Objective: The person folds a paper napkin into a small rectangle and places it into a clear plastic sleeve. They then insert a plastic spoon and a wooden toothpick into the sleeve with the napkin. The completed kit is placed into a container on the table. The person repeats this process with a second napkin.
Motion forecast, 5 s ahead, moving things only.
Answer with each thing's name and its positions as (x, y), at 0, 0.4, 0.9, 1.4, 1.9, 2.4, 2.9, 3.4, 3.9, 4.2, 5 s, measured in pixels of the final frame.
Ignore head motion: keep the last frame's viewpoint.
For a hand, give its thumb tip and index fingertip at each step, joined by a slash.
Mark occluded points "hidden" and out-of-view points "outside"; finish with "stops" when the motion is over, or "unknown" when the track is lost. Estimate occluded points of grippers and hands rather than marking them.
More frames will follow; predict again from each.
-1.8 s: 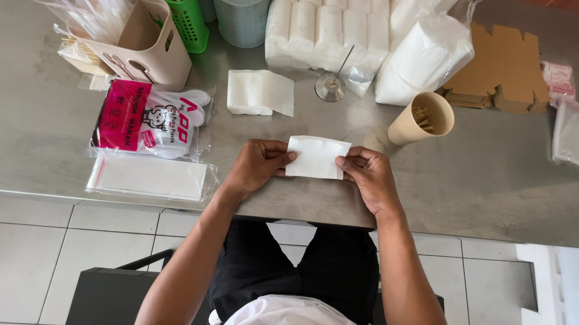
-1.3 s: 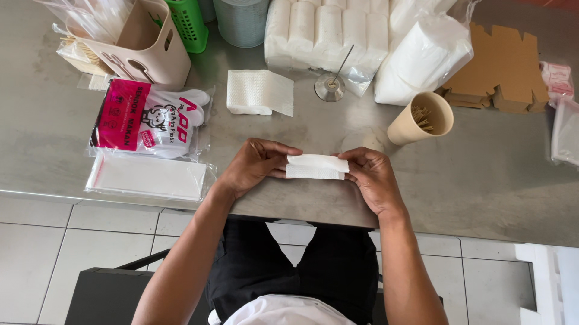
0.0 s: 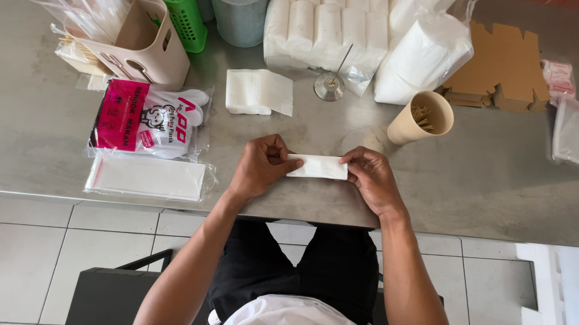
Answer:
left hand: (297, 163)/(283, 161) (301, 163)/(286, 159) (301, 166)/(287, 156) (300, 163)/(285, 154) (300, 164)/(298, 139) (315, 167)/(315, 162) (300, 164)/(301, 154) (297, 160)/(302, 146) (299, 160)/(304, 145) (300, 161)/(305, 145) (310, 160)/(308, 149)
right hand: (343, 165)/(337, 159) (336, 156)/(332, 148) (313, 169)/(316, 159) (322, 170)/(327, 157) (331, 165)/(334, 156) (326, 169)/(330, 159) (331, 168)/(336, 157) (327, 165)/(324, 158) (316, 168)/(319, 162) (327, 169)/(330, 161) (337, 162)/(340, 158)

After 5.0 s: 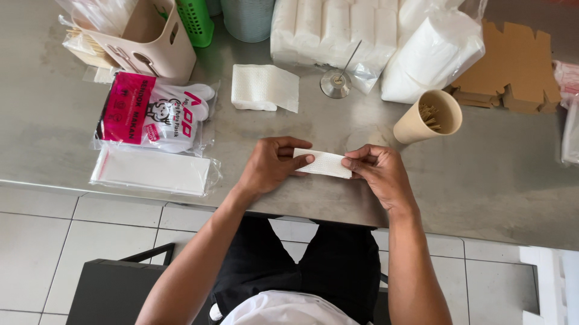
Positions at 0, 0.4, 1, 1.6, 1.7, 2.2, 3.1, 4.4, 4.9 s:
clear plastic sleeve: hidden hidden hidden hidden hidden hidden (189, 179) (300, 132) (298, 132)
left hand: (314, 157)/(312, 146) (310, 158)/(312, 152) (307, 159)/(308, 151) (302, 158)/(303, 150) (299, 155)/(300, 147) (275, 170)/(277, 161) (291, 154)/(293, 143) (317, 148)/(316, 142) (305, 141)/(308, 140)
right hand: (341, 160)/(345, 156) (341, 159)/(344, 154) (335, 159)/(342, 145) (213, 181)/(212, 176) (217, 176)/(214, 172) (212, 170)/(208, 168) (226, 183)/(228, 182) (348, 139)/(351, 135) (352, 151)/(354, 144)

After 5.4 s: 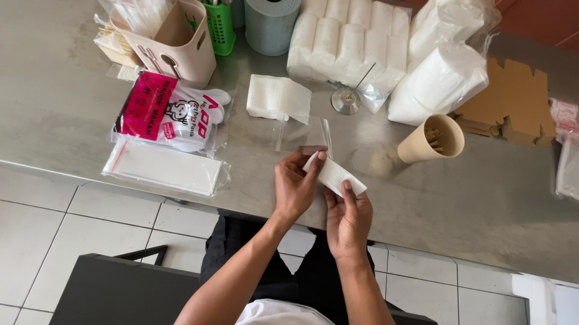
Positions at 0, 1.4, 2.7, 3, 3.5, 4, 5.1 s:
white folded paper napkin: (336, 176) (364, 170) (365, 182) (364, 182) (364, 182) (360, 181) (356, 173)
clear plastic sleeve: (304, 135) (302, 184) (306, 180) (304, 170) (304, 169) (305, 174) (303, 183)
left hand: (326, 149)/(327, 147) (330, 175)/(330, 171) (336, 177)/(340, 175) (337, 179)/(342, 175) (339, 181)/(343, 175) (339, 182)/(339, 174) (331, 177)/(333, 171)
right hand: (344, 179)/(344, 172) (357, 161)/(364, 165) (354, 174)/(359, 169) (355, 175)/(360, 170) (356, 171)/(363, 169) (348, 176)/(357, 167) (379, 176)/(385, 175)

